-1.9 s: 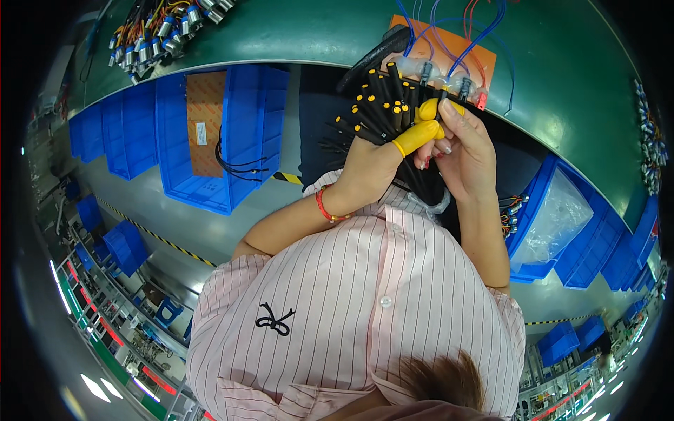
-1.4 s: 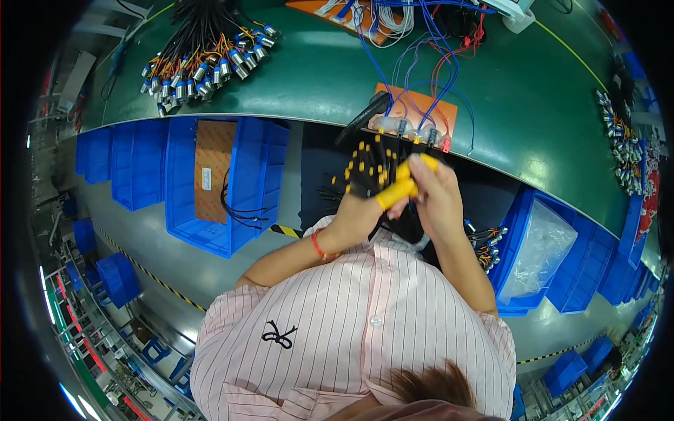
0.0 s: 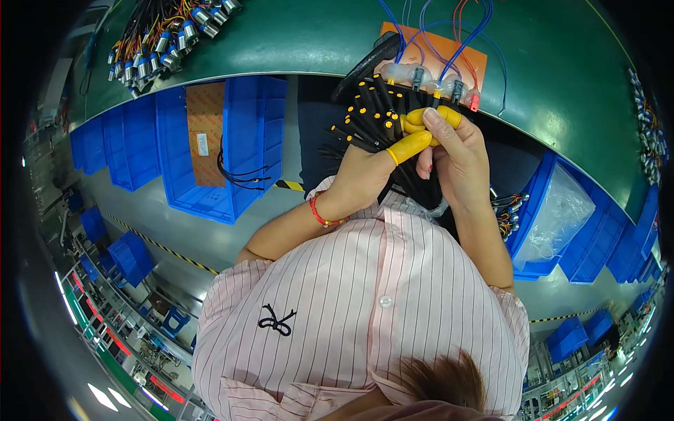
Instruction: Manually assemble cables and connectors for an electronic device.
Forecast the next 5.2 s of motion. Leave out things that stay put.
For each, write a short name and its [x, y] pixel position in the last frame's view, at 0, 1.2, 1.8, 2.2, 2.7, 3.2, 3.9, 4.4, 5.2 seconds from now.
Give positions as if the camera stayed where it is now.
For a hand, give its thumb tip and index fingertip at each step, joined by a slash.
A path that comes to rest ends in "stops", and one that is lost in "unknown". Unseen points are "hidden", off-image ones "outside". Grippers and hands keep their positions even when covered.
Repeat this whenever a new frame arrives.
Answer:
bundle of black cables with yellow tips: [379, 120] [379, 116] [377, 122] [372, 132] [374, 128] [379, 123] [382, 152] [398, 149] [374, 138]
left hand: [415, 138]/[428, 126] [418, 129]/[429, 136] [420, 138]/[428, 143] [411, 137]/[420, 138] [414, 142]/[421, 137] [422, 138]/[429, 136] [420, 170]/[425, 165] [425, 164]/[428, 169] [411, 148]/[420, 149]
right hand: [435, 112]/[415, 120] [437, 103]/[416, 117] [446, 122]/[431, 112] [434, 117]/[415, 117] [445, 116]/[418, 119] [451, 112]/[422, 113] [437, 138]/[422, 148] [427, 131]/[413, 111] [423, 110]/[415, 123]

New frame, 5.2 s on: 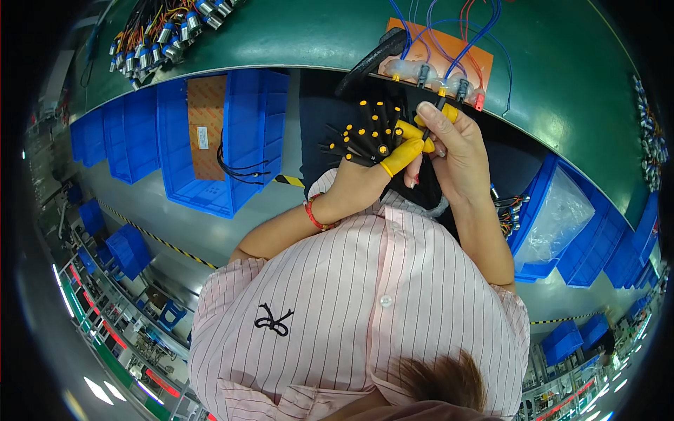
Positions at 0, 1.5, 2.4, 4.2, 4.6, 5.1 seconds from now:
bundle of black cables with yellow tips: [377, 135] [386, 124] [389, 128] [379, 121] stops
left hand: [414, 145]/[423, 146] [426, 135]/[432, 134] [424, 144]/[435, 139] [419, 132]/[428, 133] [420, 132]/[431, 127] [423, 133]/[432, 137]
right hand: [428, 107]/[419, 121] [440, 108]/[414, 120] [420, 134]/[411, 120] [438, 113]/[420, 114] [446, 111]/[424, 117] [446, 112]/[422, 118]

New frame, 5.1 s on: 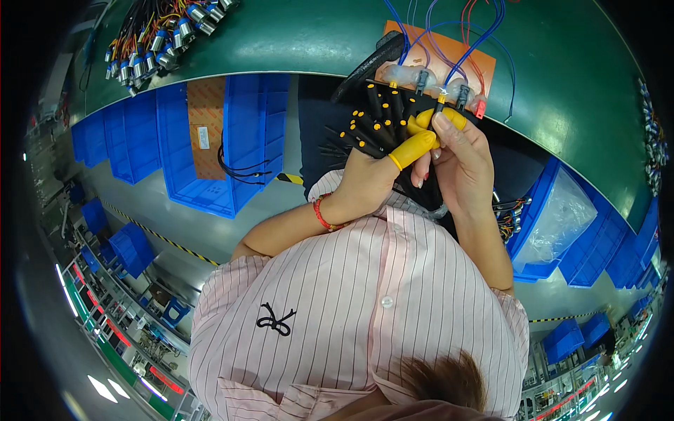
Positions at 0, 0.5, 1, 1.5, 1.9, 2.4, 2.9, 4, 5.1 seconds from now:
bundle of black cables with yellow tips: [381, 124] [383, 125] [384, 126] [385, 117] [383, 147] [399, 128] [383, 126] [377, 133] [383, 131]
left hand: [423, 139]/[432, 143] [423, 139]/[428, 150] [423, 138]/[429, 145] [430, 129]/[433, 139] [414, 157]/[426, 157] [437, 148]/[441, 152] [416, 140]/[425, 134] stops
right hand: [447, 118]/[423, 124] [443, 121]/[425, 124] [448, 118]/[430, 120] [448, 111]/[424, 119] [458, 139]/[444, 151] [437, 133]/[419, 120] [437, 120]/[422, 116] [430, 121]/[417, 118] [436, 117]/[426, 119]

